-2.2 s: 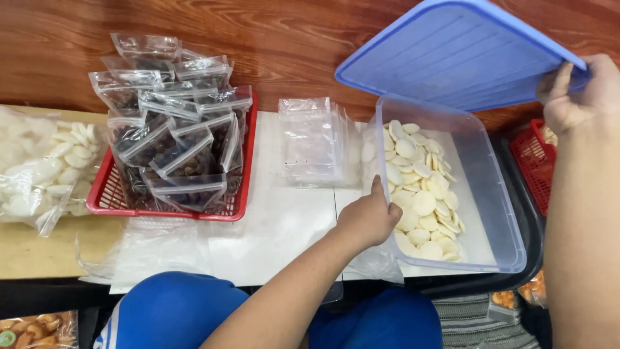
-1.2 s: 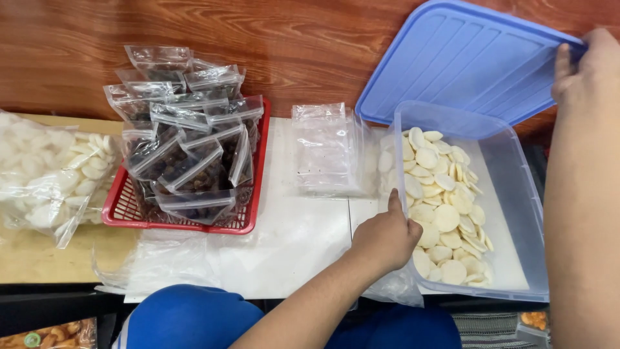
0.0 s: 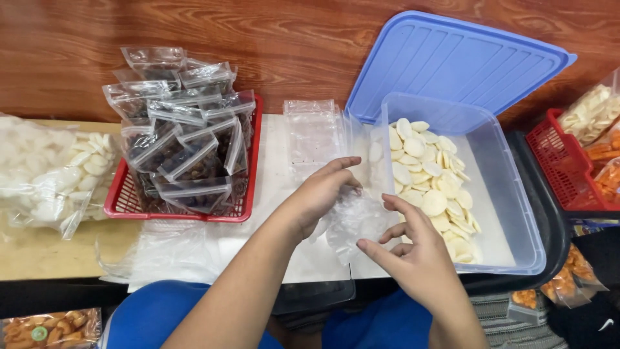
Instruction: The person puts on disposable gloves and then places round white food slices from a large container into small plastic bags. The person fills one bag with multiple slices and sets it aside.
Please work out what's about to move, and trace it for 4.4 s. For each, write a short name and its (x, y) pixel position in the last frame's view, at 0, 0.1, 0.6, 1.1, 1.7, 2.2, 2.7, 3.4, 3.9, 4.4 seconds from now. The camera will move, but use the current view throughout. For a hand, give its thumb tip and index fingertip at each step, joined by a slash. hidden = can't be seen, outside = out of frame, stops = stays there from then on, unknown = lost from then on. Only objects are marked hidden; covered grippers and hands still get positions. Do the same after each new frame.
clear disposable glove: (356, 221) (348, 218) (345, 196) (340, 203) (344, 208) (361, 189) (365, 178) (358, 189) (356, 174) (365, 159)
left hand: (353, 182)/(365, 162) (350, 179)/(358, 155) (308, 167)/(283, 138) (306, 202)/(297, 185) (346, 231)/(342, 209) (375, 210)/(359, 170) (341, 184)/(359, 158) (327, 211)/(328, 212) (340, 172)/(331, 165) (360, 177)/(361, 168)
right hand: (363, 243)/(383, 200) (358, 240)/(371, 208) (392, 180)/(378, 170) (389, 190)/(385, 163) (351, 196)/(350, 202) (360, 202)/(366, 178) (381, 181)/(386, 170) (384, 170)/(386, 169) (374, 180)/(374, 180) (371, 189)/(354, 181)

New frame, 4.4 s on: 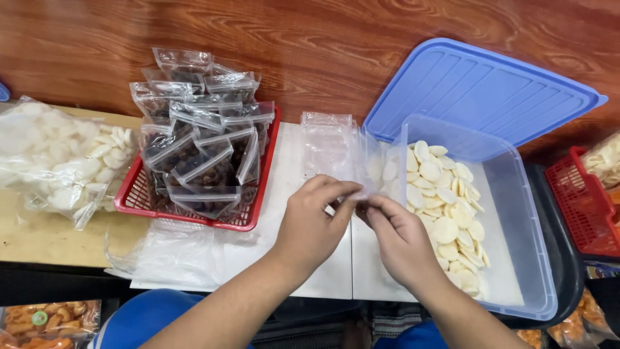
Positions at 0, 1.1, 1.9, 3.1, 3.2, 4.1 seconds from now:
clear disposable glove: (366, 179) (352, 154) (348, 149) (338, 158) (345, 157) (346, 159)
left hand: (360, 197)/(362, 188) (371, 200)/(376, 195) (360, 197)/(369, 192) (370, 190)/(377, 186) (371, 193)/(379, 190) (362, 198)/(360, 202)
right hand: (370, 209)/(354, 199) (365, 219)/(370, 215) (373, 178)/(362, 167) (376, 159)/(353, 160) (377, 165)/(364, 153) (373, 166)/(362, 149)

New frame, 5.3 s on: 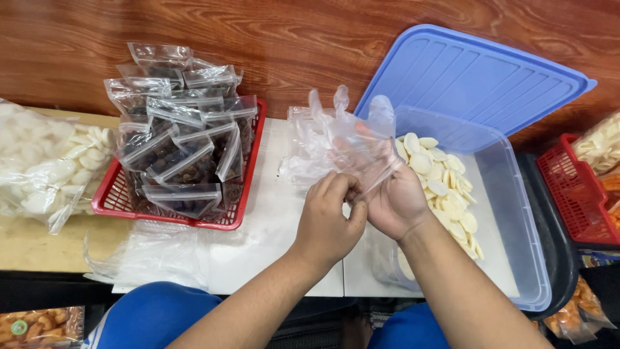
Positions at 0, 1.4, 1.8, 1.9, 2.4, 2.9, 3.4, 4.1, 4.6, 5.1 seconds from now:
clear disposable glove: (347, 143) (353, 136) (357, 143) (360, 144) (379, 136) (378, 134) (358, 132) (373, 133) (385, 133) (386, 137)
left hand: (354, 202)/(359, 193) (355, 188)/(351, 173) (365, 173)/(356, 160) (356, 172)/(355, 166) (365, 175)/(369, 172) (377, 180)/(364, 170) (365, 170)/(367, 171) (379, 180)/(383, 172) (381, 184)/(384, 184) (384, 190)/(386, 191)
right hand: (384, 141)/(356, 126) (343, 136)/(339, 124) (332, 169)/(323, 167) (337, 169)/(328, 164) (359, 129)/(366, 98) (356, 98)/(379, 83) (334, 173)/(332, 168) (366, 129)/(363, 115) (412, 97)/(375, 75) (427, 109)/(385, 93)

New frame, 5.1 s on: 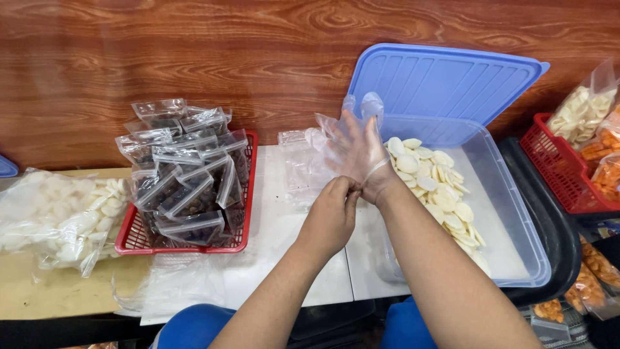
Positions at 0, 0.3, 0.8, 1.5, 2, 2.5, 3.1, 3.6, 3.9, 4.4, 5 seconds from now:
clear disposable glove: (351, 145) (351, 145) (342, 140) (344, 131) (346, 139) (334, 134) (331, 148) (331, 146) (330, 147) (323, 143) (337, 144)
left hand: (355, 192)/(358, 192) (353, 191)/(355, 192) (333, 189)/(325, 182) (348, 200)/(342, 205) (351, 200)/(345, 208) (335, 181)/(330, 154) (326, 171)/(328, 171) (352, 187)/(341, 171) (348, 181)/(346, 181) (335, 184)/(320, 179) (347, 190)/(335, 201)
right hand: (380, 116)/(346, 108) (358, 115)/(340, 114) (353, 106)/(334, 90) (347, 105)/(332, 96) (362, 103)/(326, 98) (311, 103)/(316, 91) (292, 147)/(306, 128) (299, 122)/(308, 110) (295, 128)/(302, 103) (337, 109)/(316, 99) (334, 125)/(316, 95)

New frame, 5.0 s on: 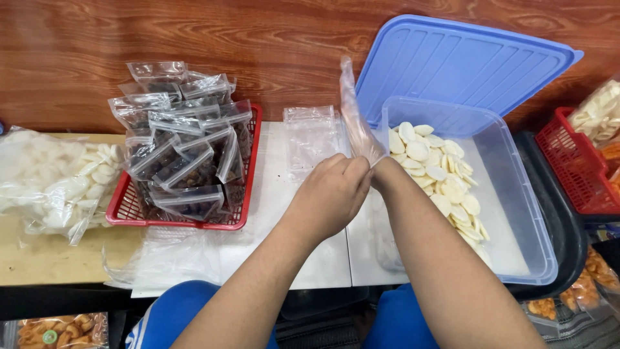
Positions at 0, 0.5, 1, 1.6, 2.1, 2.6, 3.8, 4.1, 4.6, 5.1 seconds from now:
clear disposable glove: (358, 124) (360, 121) (367, 129) (375, 133) (379, 134) (391, 135) (396, 141) (404, 133) (399, 147) (395, 140)
left hand: (367, 173)/(354, 184) (383, 182)/(373, 186) (372, 185)/(349, 168) (373, 201)/(364, 205) (352, 180)/(350, 177) (374, 198)/(363, 203) (390, 204)/(371, 225) (374, 191)/(365, 184) (325, 153)/(325, 153) (421, 210)/(418, 181)
right hand: (354, 104)/(339, 69) (361, 87)/(350, 56) (385, 81)/(364, 72) (390, 86)/(366, 73) (411, 90)/(378, 78) (430, 86)/(395, 66) (432, 84)/(369, 75) (443, 74)/(386, 67) (437, 98)/(384, 82) (384, 106)/(365, 88)

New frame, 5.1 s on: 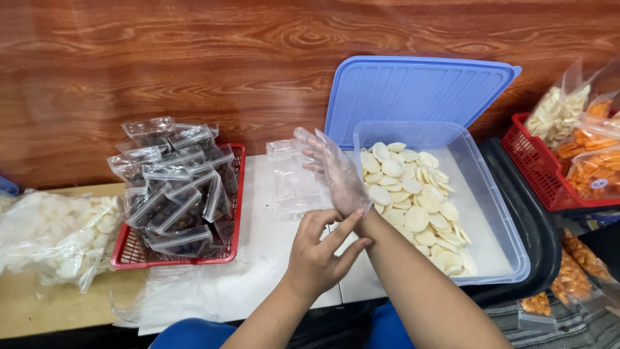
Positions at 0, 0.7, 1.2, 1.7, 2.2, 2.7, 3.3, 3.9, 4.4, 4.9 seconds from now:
clear disposable glove: (339, 174) (335, 181) (346, 174) (353, 167) (347, 170) (354, 167) (363, 168) (364, 172) (357, 174) (351, 178)
left hand: (369, 237)/(359, 212) (328, 215)/(339, 223) (347, 222)/(346, 236) (356, 222)/(357, 238) (358, 230)/(355, 245) (350, 227)/(343, 226) (365, 240)/(357, 240) (296, 184)/(303, 186) (308, 186)/(315, 184) (366, 230)/(370, 227)
right hand: (328, 144)/(311, 128) (303, 155)/(300, 145) (322, 141)/(331, 110) (363, 133)/(350, 115) (353, 131)/(324, 111) (400, 126)/(342, 99) (373, 115)/(346, 95) (401, 117)/(335, 105) (391, 123)/(324, 112) (364, 125)/(329, 110)

